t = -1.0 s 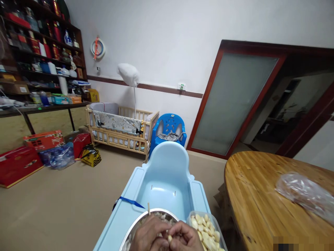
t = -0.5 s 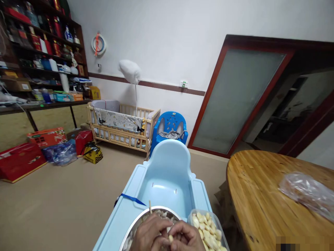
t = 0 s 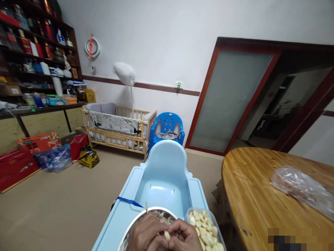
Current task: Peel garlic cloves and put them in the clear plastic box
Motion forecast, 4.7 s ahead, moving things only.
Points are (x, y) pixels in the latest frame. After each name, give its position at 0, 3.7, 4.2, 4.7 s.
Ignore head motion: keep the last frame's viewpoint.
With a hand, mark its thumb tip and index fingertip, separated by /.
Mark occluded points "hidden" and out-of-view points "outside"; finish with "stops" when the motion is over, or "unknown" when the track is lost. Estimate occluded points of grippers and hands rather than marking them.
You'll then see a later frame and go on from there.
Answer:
small pale garlic clove: (167, 236) (162, 223) hidden hidden
left hand: (165, 233)/(171, 231) (157, 221)/(166, 213) (156, 217)/(164, 211) (151, 215)/(161, 218)

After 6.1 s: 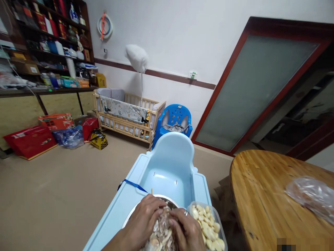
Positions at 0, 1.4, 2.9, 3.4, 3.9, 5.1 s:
garlic bulb piece with papery skin: hidden (168, 225) (166, 218) (167, 229) (167, 222) (164, 221)
left hand: (160, 208)/(168, 207) (167, 232)/(167, 234) (166, 216)/(170, 224) (165, 221)/(168, 230) (162, 217)/(164, 225) (160, 210)/(163, 213)
right hand: (172, 218)/(167, 216) (168, 231)/(170, 219) (158, 228)/(165, 216) unknown

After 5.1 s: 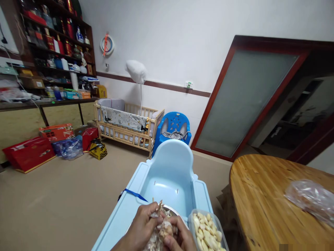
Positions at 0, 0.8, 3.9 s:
left hand: (160, 218)/(163, 221) (167, 222)/(168, 219) (163, 213)/(163, 222)

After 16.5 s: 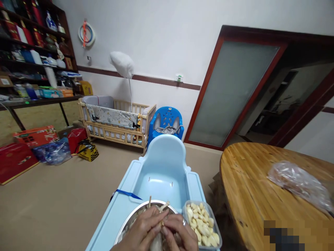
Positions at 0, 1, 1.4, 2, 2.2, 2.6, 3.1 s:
garlic clove with tan skin: (163, 225) (162, 230) (162, 232) (162, 229) (161, 229) (160, 230) (158, 225)
left hand: (163, 226)/(173, 213) (160, 236)/(165, 227) (167, 240)/(167, 230) (159, 232)/(164, 227) (156, 233)/(161, 229) (156, 237)/(158, 231) (158, 234)/(156, 226)
right hand: (167, 227)/(163, 225) (166, 229)/(165, 232) (167, 228)/(168, 237) (169, 226)/(167, 238) (168, 229)/(166, 241) (168, 229)/(167, 243) (174, 223)/(172, 235)

